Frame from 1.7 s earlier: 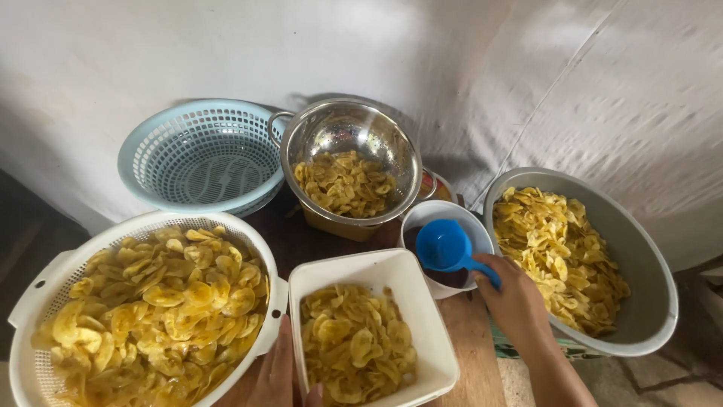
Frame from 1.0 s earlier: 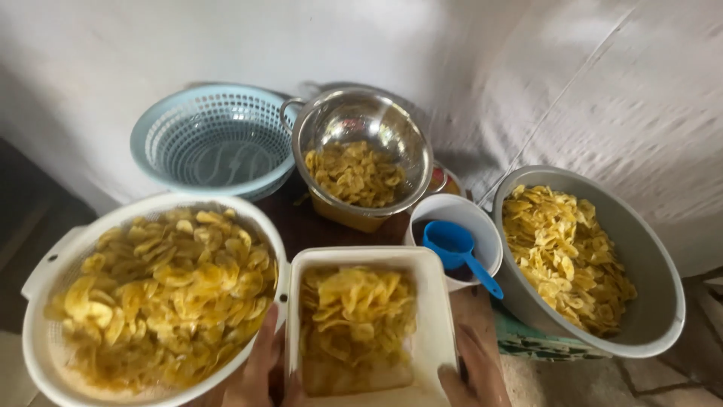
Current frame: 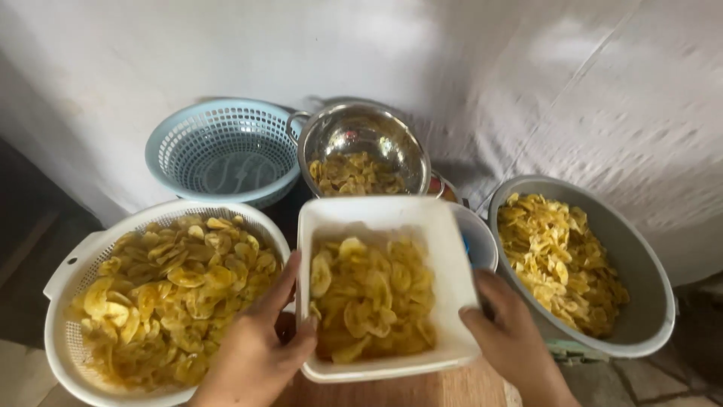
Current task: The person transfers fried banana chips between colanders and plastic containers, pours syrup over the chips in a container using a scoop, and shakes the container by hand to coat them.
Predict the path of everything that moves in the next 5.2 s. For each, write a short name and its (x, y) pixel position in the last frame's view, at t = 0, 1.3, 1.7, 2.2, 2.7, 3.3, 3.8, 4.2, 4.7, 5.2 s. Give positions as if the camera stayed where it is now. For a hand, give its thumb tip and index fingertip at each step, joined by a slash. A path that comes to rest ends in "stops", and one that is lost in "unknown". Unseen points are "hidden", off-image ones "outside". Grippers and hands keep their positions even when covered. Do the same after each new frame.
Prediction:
white square plastic container of banana chips: (384, 288) (387, 262) (391, 267) (388, 288) (382, 272) (381, 285) (378, 280) (389, 288) (382, 304) (377, 319)
left hand: (307, 330)/(294, 251) (314, 309)/(293, 237) (316, 307)/(296, 239) (317, 324)/(300, 257) (315, 314)/(296, 244) (319, 321)/(300, 258) (318, 318)/(298, 254) (317, 330)/(295, 258) (316, 340)/(293, 275) (312, 350)/(294, 284)
right hand: (460, 308)/(453, 275) (462, 296)/(457, 259) (470, 297)/(465, 254) (459, 313)/(449, 279) (456, 305)/(451, 267) (452, 310)/(441, 281) (450, 308)/(444, 273) (467, 313)/(464, 273) (454, 323)/(447, 289) (447, 339)/(440, 312)

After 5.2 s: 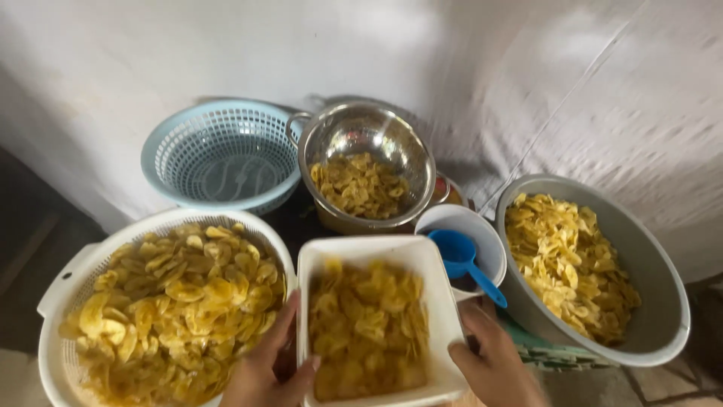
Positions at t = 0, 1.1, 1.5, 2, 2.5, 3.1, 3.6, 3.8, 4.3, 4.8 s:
white square plastic container of banana chips: (378, 323) (380, 322) (384, 310) (377, 314) (378, 314) (387, 315) (388, 314) (381, 318) (378, 307) (388, 305)
right hand: (450, 343)/(443, 315) (451, 349)/(445, 308) (460, 339)/(454, 299) (448, 335)/(443, 297) (450, 339)/(441, 302) (468, 346)/(463, 302) (464, 340)/(456, 299) (451, 339)/(444, 304) (447, 328)/(441, 290) (461, 330)/(461, 293)

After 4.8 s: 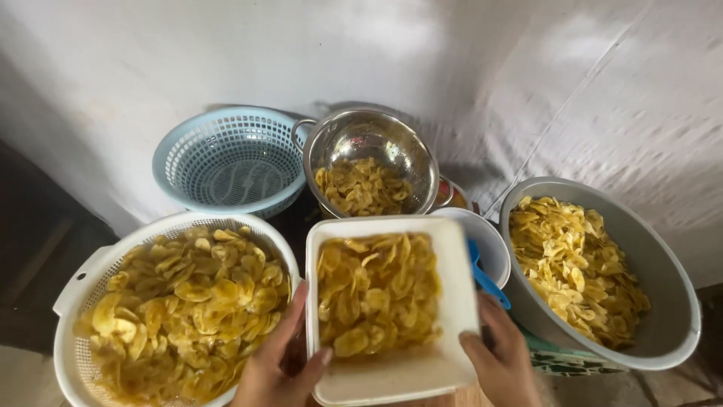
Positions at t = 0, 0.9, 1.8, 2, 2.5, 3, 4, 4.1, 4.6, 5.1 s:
left hand: (321, 358)/(302, 298) (318, 351)/(297, 292) (317, 348)/(297, 288) (310, 347)/(294, 290) (314, 363)/(294, 303) (315, 360)/(295, 304) (318, 358)/(295, 294) (319, 359)/(298, 297) (313, 358)/(297, 302) (314, 352)/(292, 293)
right hand: (464, 336)/(464, 298) (452, 340)/(444, 301) (456, 331)/(454, 297) (447, 338)/(441, 303) (455, 341)/(449, 311) (465, 345)/(460, 309) (466, 345)/(461, 306) (456, 338)/(453, 303) (465, 340)/(465, 300) (468, 347)/(467, 307)

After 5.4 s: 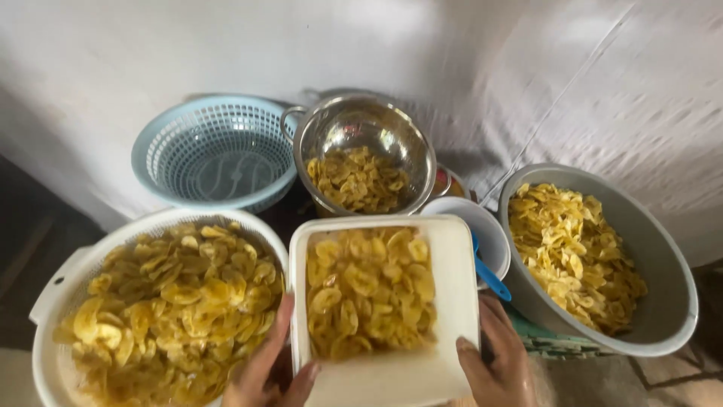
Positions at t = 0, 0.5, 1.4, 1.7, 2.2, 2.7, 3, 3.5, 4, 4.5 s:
right hand: (465, 346)/(464, 303) (467, 352)/(463, 310) (456, 346)/(449, 311) (448, 347)/(441, 310) (457, 342)/(453, 305) (460, 342)/(458, 303) (457, 343)/(454, 304) (463, 340)/(462, 300) (471, 353)/(466, 310) (468, 359)/(461, 310)

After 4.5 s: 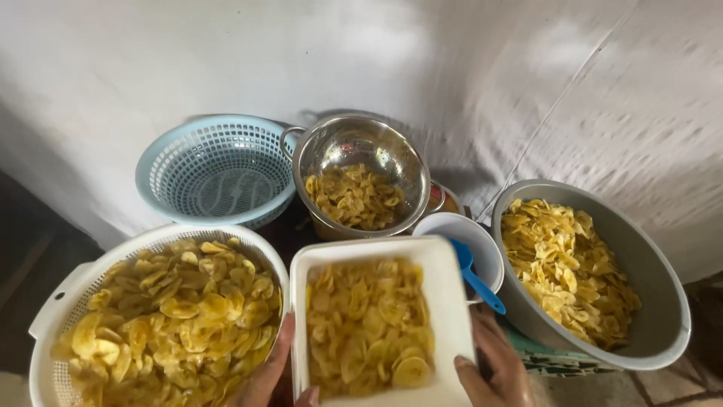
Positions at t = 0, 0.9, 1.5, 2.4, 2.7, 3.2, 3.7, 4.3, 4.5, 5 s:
left hand: (307, 365)/(283, 306) (307, 371)/(290, 308) (308, 370)/(290, 310) (307, 362)/(290, 301) (312, 367)/(291, 309) (310, 372)/(287, 312) (312, 372)/(294, 309) (313, 366)/(294, 302) (311, 380)/(291, 319) (312, 379)/(293, 312)
right hand: (465, 362)/(458, 313) (456, 351)/(455, 312) (446, 347)/(447, 322) (455, 357)/(450, 319) (458, 358)/(455, 317) (453, 359)/(452, 318) (447, 360)/(439, 327) (455, 360)/(449, 320) (449, 359)/(440, 324) (448, 354)/(446, 317)

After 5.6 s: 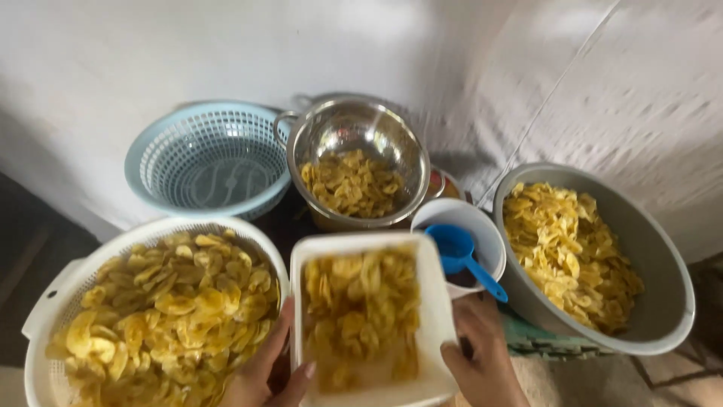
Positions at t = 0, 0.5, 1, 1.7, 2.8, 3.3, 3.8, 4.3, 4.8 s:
left hand: (300, 354)/(282, 295) (304, 366)/(277, 310) (300, 357)/(277, 300) (307, 355)/(284, 298) (306, 358)/(281, 297) (307, 358)/(284, 302) (309, 362)/(284, 298) (304, 357)/(283, 301) (310, 362)/(285, 305)
right hand: (444, 340)/(441, 314) (446, 343)/(445, 307) (453, 342)/(450, 298) (454, 343)/(452, 301) (457, 348)/(449, 303) (452, 344)/(444, 307) (448, 349)/(442, 314) (443, 334)/(448, 302) (453, 337)/(448, 301)

